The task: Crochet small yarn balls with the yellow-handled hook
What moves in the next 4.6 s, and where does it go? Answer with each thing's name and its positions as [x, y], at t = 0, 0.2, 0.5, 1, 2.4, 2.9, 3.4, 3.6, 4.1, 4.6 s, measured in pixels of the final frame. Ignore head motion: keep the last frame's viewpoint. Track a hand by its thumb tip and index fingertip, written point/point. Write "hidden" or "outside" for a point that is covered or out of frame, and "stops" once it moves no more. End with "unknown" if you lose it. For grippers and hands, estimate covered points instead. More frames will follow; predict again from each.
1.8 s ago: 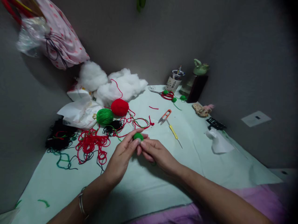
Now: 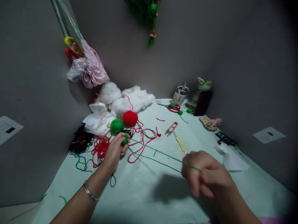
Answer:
small green crocheted ball: [125, 141] [124, 141] [127, 143] [137, 149] [142, 153] stops
yellow-handled crochet hook: [181, 145] [181, 145] [181, 145] [172, 138] [168, 141] [170, 142] [171, 142] [170, 142] [171, 143] [170, 150]
left hand: [128, 138]/[128, 138] [127, 138]/[128, 138] [131, 140]/[131, 140] [140, 145]/[141, 149] [146, 148]/[145, 153] stops
right hand: [197, 179]/[191, 204] outside [180, 141]/[180, 147] [168, 145]/[168, 145] [160, 145]/[159, 144] [161, 145]/[157, 145] [161, 145]/[158, 146] [161, 145]/[157, 146] [160, 146]/[157, 147] [158, 152]/[152, 151]

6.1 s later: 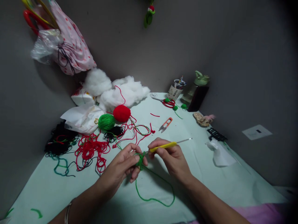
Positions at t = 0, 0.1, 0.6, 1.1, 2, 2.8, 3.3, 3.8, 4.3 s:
small green crocheted ball: [140, 162] [140, 161] [138, 166] [146, 155] [151, 160] [150, 157] [150, 161] [146, 156] [147, 158]
yellow-handled crochet hook: [164, 146] [165, 150] [157, 174] [165, 160] [172, 163] [171, 165] [174, 163] [178, 164] [173, 147]
left hand: [143, 154]/[140, 155] [144, 155]/[140, 155] [141, 153]/[139, 154] [146, 162]/[149, 161] [142, 160]/[135, 162] [147, 161]/[138, 136] [150, 165]/[141, 138] [151, 160]/[138, 133] [149, 163]/[139, 134]
right hand: [157, 148]/[149, 148] [155, 152]/[147, 151] [142, 170]/[134, 161] [149, 154]/[146, 152] [152, 158]/[154, 157] [153, 157]/[154, 154] [154, 156]/[153, 151] [157, 153]/[154, 152] [158, 151]/[154, 148]

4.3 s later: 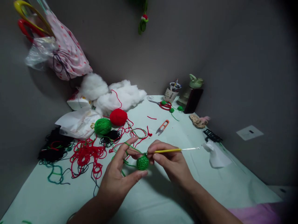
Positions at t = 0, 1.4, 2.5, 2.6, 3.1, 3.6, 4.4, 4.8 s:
small green crocheted ball: [142, 162] [144, 165] [146, 166] [145, 167] [140, 160] [137, 158] [140, 160] [140, 160]
yellow-handled crochet hook: [168, 151] [172, 144] [167, 196] [180, 186] [173, 147] [180, 148] [174, 143] [177, 146]
left hand: [145, 168]/[135, 139] [145, 169]/[141, 145] [146, 169]/[146, 144] [145, 165]/[148, 145] [141, 161]/[138, 139] [136, 153]/[142, 144] [140, 158]/[141, 149] [139, 156]/[142, 149]
right hand: [153, 155]/[149, 152] [162, 148]/[156, 152] [149, 176]/[143, 174] [156, 174]/[150, 167] [160, 151]/[152, 154] [167, 147]/[160, 147] [164, 144]/[157, 146] [164, 145]/[157, 146]

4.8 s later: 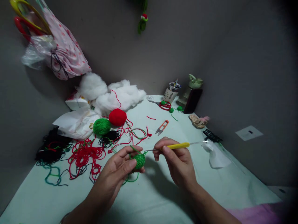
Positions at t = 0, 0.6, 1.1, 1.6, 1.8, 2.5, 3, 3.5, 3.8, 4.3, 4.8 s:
small green crocheted ball: [139, 161] [138, 160] [138, 161] [141, 162] [141, 164] [141, 167] [140, 167] [140, 164] [146, 168] [139, 165] [145, 165]
yellow-handled crochet hook: [176, 146] [177, 149] [177, 149] [175, 150] [171, 156] [173, 148] [173, 153] [176, 192] [165, 199] [177, 155] [176, 163]
left hand: [138, 157]/[141, 149] [136, 154]/[139, 151] [136, 154]/[139, 151] [139, 158]/[142, 151] [145, 167]/[141, 142] [148, 173]/[144, 150] [145, 173]/[144, 151] [145, 167]/[138, 147] [145, 168]/[144, 145] [140, 166]/[139, 140] [143, 163]/[147, 146]
right hand: [163, 146]/[156, 147] [164, 149]/[156, 149] [163, 149]/[156, 150] [160, 151]/[152, 152] [155, 157]/[147, 156] [161, 155]/[154, 161] [160, 158]/[151, 164] [150, 175]/[143, 171] [146, 176]/[137, 177] [161, 155]/[155, 155] [156, 160]/[148, 155]

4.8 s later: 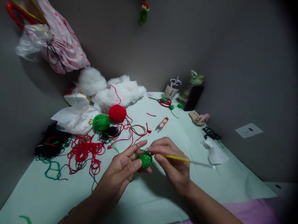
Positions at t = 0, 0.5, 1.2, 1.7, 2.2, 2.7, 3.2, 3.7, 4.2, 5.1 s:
small green crocheted ball: [145, 161] [144, 163] [140, 164] [140, 159] [141, 162] [143, 156] [142, 158] [143, 162] [140, 164] [141, 159]
yellow-handled crochet hook: [176, 158] [170, 151] [171, 144] [169, 176] [181, 172] [159, 183] [179, 141] [170, 151] [171, 144] [157, 193]
left hand: [143, 158]/[147, 142] [146, 165]/[144, 143] [146, 168]/[147, 146] [144, 159]/[141, 142] [142, 163]/[145, 142] [145, 159]/[140, 138] [139, 155]/[144, 142] [147, 166]/[142, 142] [147, 167]/[146, 146] [144, 163]/[140, 141]
right hand: [156, 155]/[148, 150] [156, 153]/[149, 153] [158, 152]/[150, 156] [148, 166]/[139, 161] [159, 166]/[148, 161] [146, 165]/[137, 160] [166, 142]/[160, 144] [153, 152]/[147, 153] [159, 151]/[151, 156] [144, 168]/[136, 169]

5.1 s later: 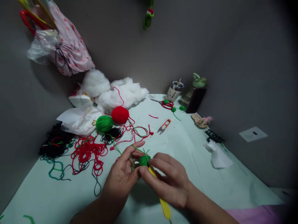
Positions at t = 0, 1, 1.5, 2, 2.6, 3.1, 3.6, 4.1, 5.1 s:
small green crocheted ball: [144, 161] [148, 167] [146, 167] [145, 167] [142, 164] [147, 167] [144, 162] [144, 159] [143, 163]
yellow-handled crochet hook: [161, 196] [176, 189] [181, 150] [174, 148] [176, 174] [181, 200] [173, 142] [183, 152] [172, 145]
left hand: [147, 165]/[143, 143] [150, 167]/[150, 145] [152, 173]/[149, 147] [150, 172]/[149, 152] [142, 168]/[146, 149] [151, 173]/[151, 147] [149, 167]/[145, 143] [145, 160]/[147, 144] [148, 168]/[145, 143]
right hand: [148, 170]/[140, 172] [153, 169]/[146, 163] [167, 154]/[161, 156] [161, 154]/[155, 155] [154, 171]/[145, 170] [154, 180]/[146, 177] [164, 144]/[158, 149] [165, 151]/[158, 149] [161, 149]/[155, 153]

